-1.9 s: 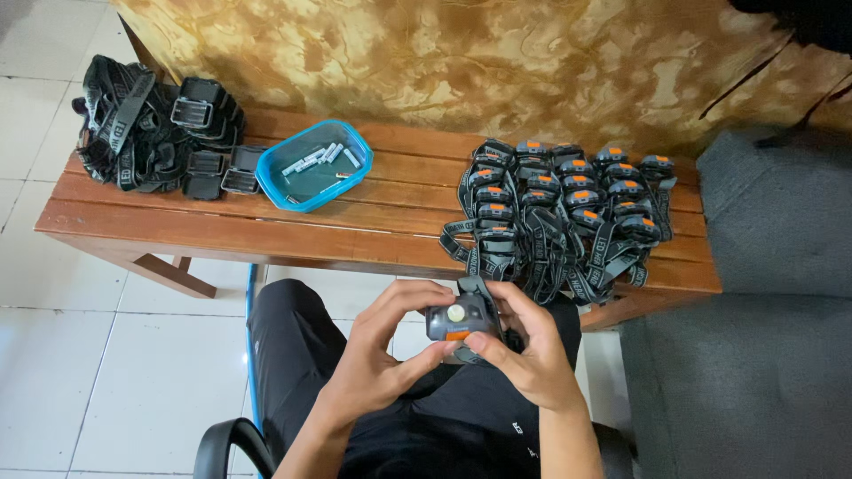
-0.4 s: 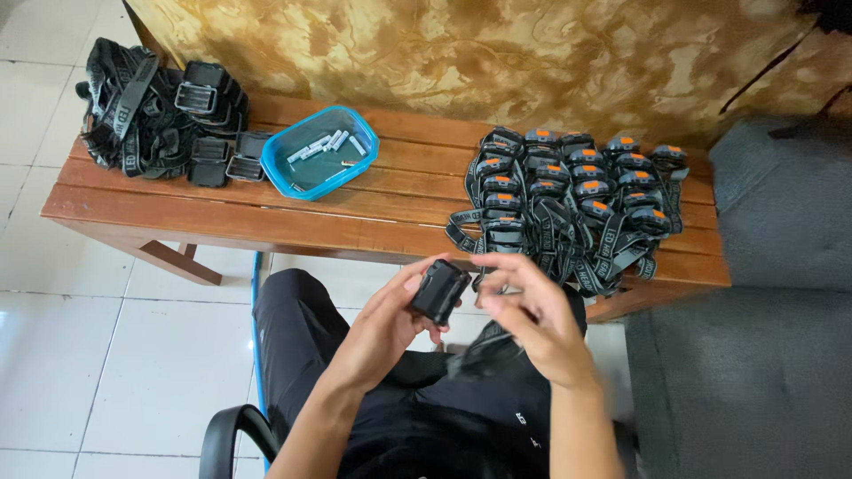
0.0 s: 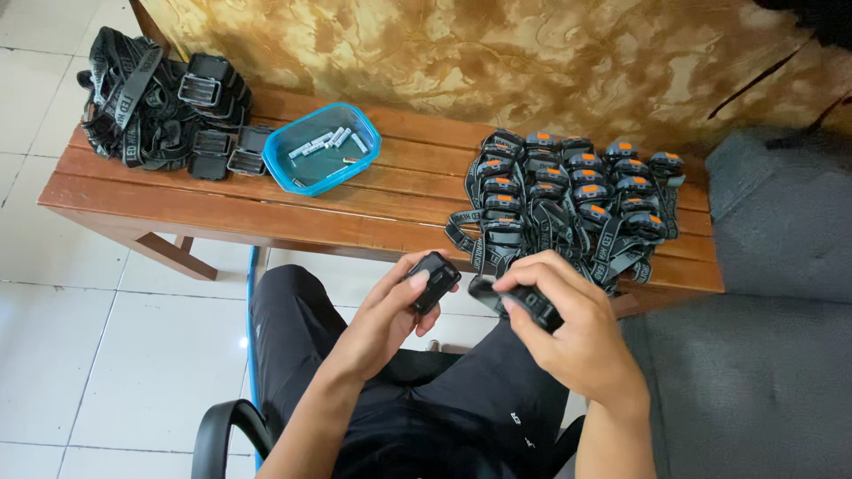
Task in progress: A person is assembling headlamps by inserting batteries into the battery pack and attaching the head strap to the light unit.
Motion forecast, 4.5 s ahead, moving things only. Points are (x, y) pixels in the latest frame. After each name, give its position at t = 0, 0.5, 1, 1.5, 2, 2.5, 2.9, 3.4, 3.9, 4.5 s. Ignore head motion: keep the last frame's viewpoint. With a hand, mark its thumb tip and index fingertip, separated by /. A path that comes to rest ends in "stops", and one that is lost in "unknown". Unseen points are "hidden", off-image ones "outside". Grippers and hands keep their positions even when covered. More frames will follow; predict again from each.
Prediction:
grey headlamp with orange button: (431, 282) (449, 255) (450, 275) (417, 268) (427, 271) (415, 262) (430, 270) (430, 259) (429, 266) (426, 251)
grey lettered head strap: (516, 301) (469, 300) (468, 308) (468, 309) (465, 311) (458, 310) (456, 325) (456, 298) (455, 280) (460, 278)
left hand: (420, 276)/(446, 255) (433, 245)/(453, 216) (444, 255)/(469, 254) (415, 235)/(445, 250) (423, 253)/(452, 241) (409, 248)/(433, 230) (437, 262)/(457, 240) (432, 251)/(447, 234) (454, 278)/(455, 252) (440, 266)/(441, 229)
right hand: (507, 298)/(502, 292) (482, 292)/(458, 291) (492, 284)/(485, 273) (518, 272)/(500, 245) (459, 322)/(455, 297) (484, 303)/(477, 286) (470, 331)/(470, 331) (478, 287)/(471, 290) (460, 257)/(454, 253) (461, 266)/(455, 270)

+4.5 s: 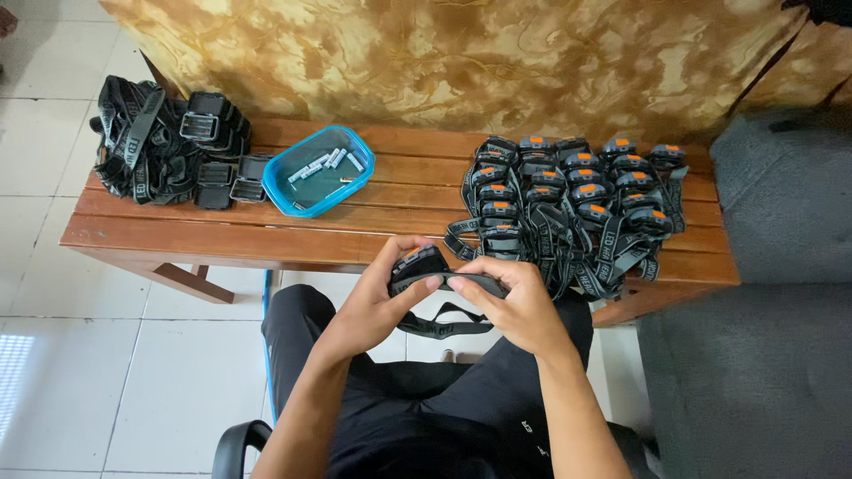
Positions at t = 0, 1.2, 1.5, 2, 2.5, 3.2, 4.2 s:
grey headlamp with orange button: (418, 267) (422, 279) (420, 283) (423, 292) (424, 300) (430, 279) (473, 287)
grey lettered head strap: (453, 293) (462, 321) (457, 314) (460, 316) (450, 312) (448, 314) (441, 311)
left hand: (432, 282)/(432, 244) (438, 291)/(442, 260) (435, 294)/(440, 263) (438, 295)/(446, 282) (424, 279)/(440, 288) (429, 271)/(441, 242) (437, 304)/(443, 299)
right hand: (453, 281)/(447, 285) (457, 290)/(465, 318) (455, 292)/(461, 315) (463, 281)/(468, 306) (458, 268)/(455, 286) (461, 286)/(449, 252) (488, 294)/(475, 267)

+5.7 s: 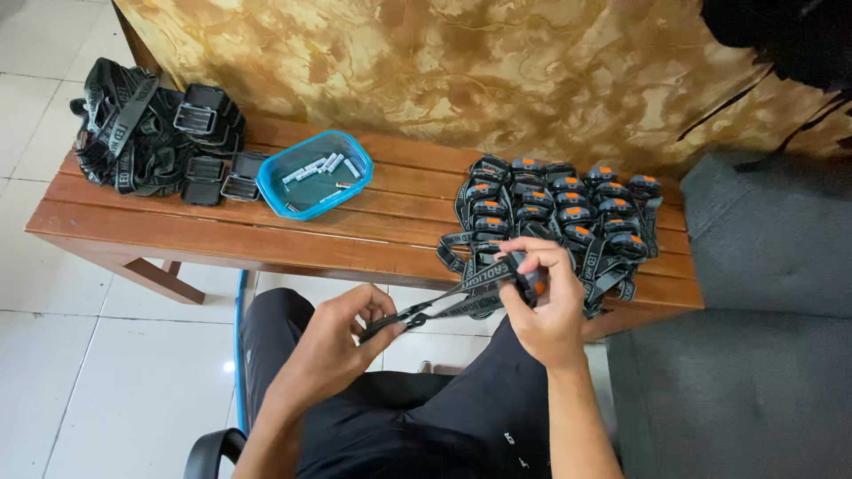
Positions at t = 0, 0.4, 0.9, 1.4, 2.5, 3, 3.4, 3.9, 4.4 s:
grey headlamp with orange button: (528, 279) (501, 318) (523, 296) (481, 321) (454, 321) (409, 318) (432, 333) (438, 331) (418, 328)
grey lettered head strap: (450, 301) (403, 314) (423, 295) (425, 314) (439, 294) (409, 312) (416, 322) (438, 313) (420, 320)
left hand: (394, 332)/(391, 319) (325, 288)/(341, 290) (335, 315)/(354, 291) (397, 300)/(409, 303) (399, 328)/(405, 278) (409, 326)/(434, 290) (403, 335)/(423, 297) (426, 338)/(420, 305) (438, 341)/(437, 303)
right hand: (506, 273)/(522, 272) (467, 322)/(470, 301) (490, 298)/(507, 275) (456, 334)/(452, 323) (502, 264)/(502, 255) (426, 321)/(422, 281) (441, 307)/(442, 311) (485, 293)/(485, 296) (446, 313)/(444, 316)

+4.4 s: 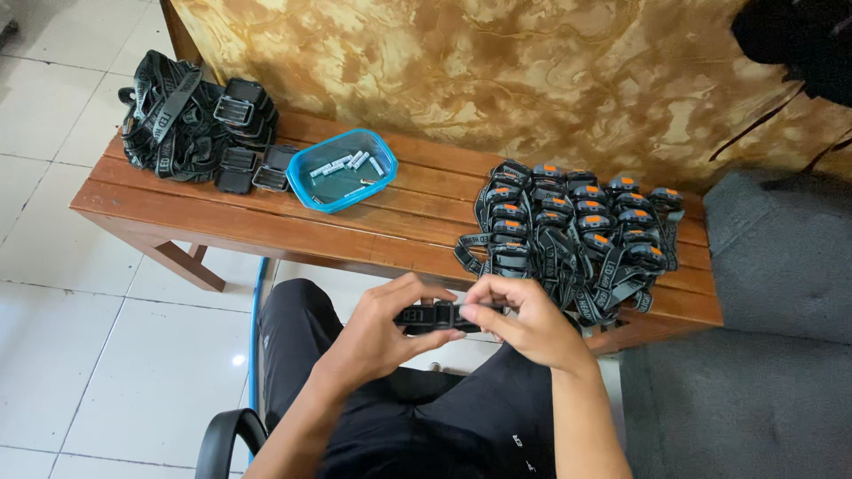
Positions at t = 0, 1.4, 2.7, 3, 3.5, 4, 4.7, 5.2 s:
grey headlamp with orange button: (437, 322) (430, 322) (422, 303) (418, 315) (399, 314) (389, 323) (394, 322) (391, 302)
grey lettered head strap: (439, 314) (457, 296) (443, 284) (440, 307) (440, 298) (458, 287) (471, 305) (461, 316)
left hand: (456, 335)/(457, 298) (459, 319)/(452, 281) (386, 273)/(389, 265) (397, 275)/(411, 284) (424, 282)/(423, 293) (397, 289)/(395, 288) (421, 343)/(419, 315) (397, 294)/(403, 258)
right hand: (465, 310)/(462, 313) (490, 291)/(487, 317) (478, 303)/(491, 312) (447, 342)/(446, 311) (473, 293)/(462, 317) (529, 274)/(520, 280) (511, 292)/(511, 274) (490, 329)/(486, 322)

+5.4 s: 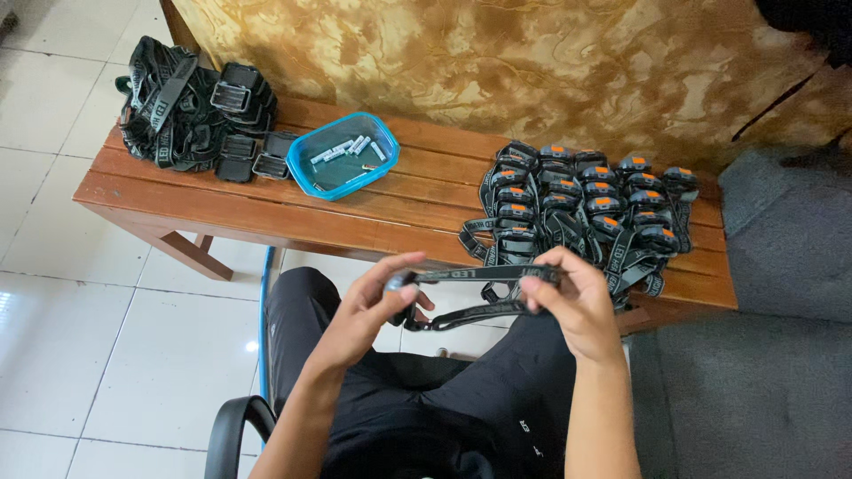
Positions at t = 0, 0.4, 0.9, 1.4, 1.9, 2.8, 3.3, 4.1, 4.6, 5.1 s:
grey headlamp with orange button: (401, 298) (426, 302) (425, 306) (368, 276) (371, 274) (437, 275) (448, 272) (657, 209) (723, 178) (694, 176)
grey lettered head strap: (477, 286) (438, 328) (468, 308) (453, 288) (450, 283) (419, 301) (433, 310) (579, 251) (690, 228) (690, 230)
left hand: (412, 293)/(420, 257) (450, 331)/(451, 269) (445, 334)/(438, 283) (372, 266)/(384, 252) (368, 259)/(384, 246) (441, 304)/(433, 246) (437, 297)/(441, 254) (433, 261)/(434, 245) (427, 192)/(417, 197) (429, 192)/(418, 202)
right hand: (522, 284)/(522, 276) (466, 318)/(467, 257) (450, 321)/(452, 312) (513, 290)/(512, 305) (494, 311)/(492, 290) (435, 306)/(442, 251) (447, 292)/(443, 254) (618, 234)/(638, 198) (696, 194)/(716, 178) (695, 193)/(702, 182)

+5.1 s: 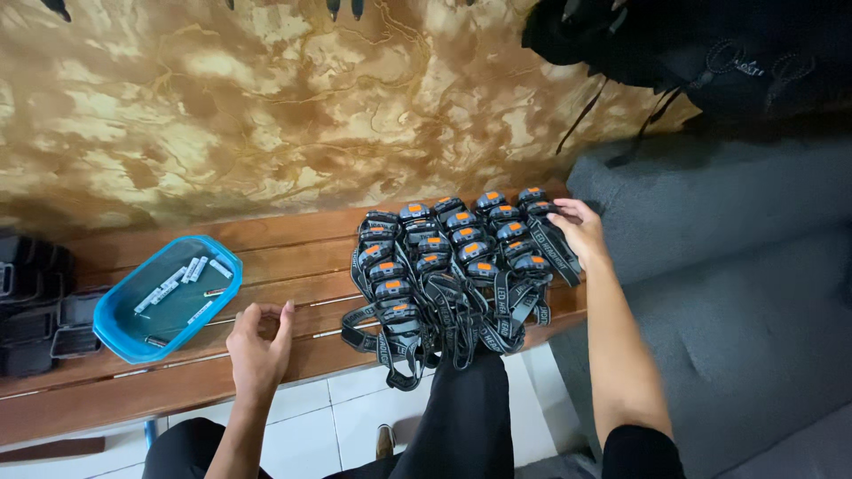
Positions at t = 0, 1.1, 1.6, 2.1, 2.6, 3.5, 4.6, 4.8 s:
grey headlamp with strap: (403, 327) (403, 327) (387, 326) (428, 321) (439, 281) (430, 285) stops
left hand: (289, 306)/(281, 320) (409, 337)/(386, 302) (395, 338)/(384, 310) (387, 332)/(376, 308) (388, 333)/(368, 305) (377, 321)/(349, 281) (270, 381)/(272, 372) (91, 397)/(98, 405)
right hand: (550, 215)/(552, 203) (573, 263)/(580, 260) (391, 335)/(381, 312) (408, 316)/(411, 312) (452, 295)/(439, 276) (417, 294)/(416, 271) (295, 323)/(293, 295) (294, 323)/(293, 296)

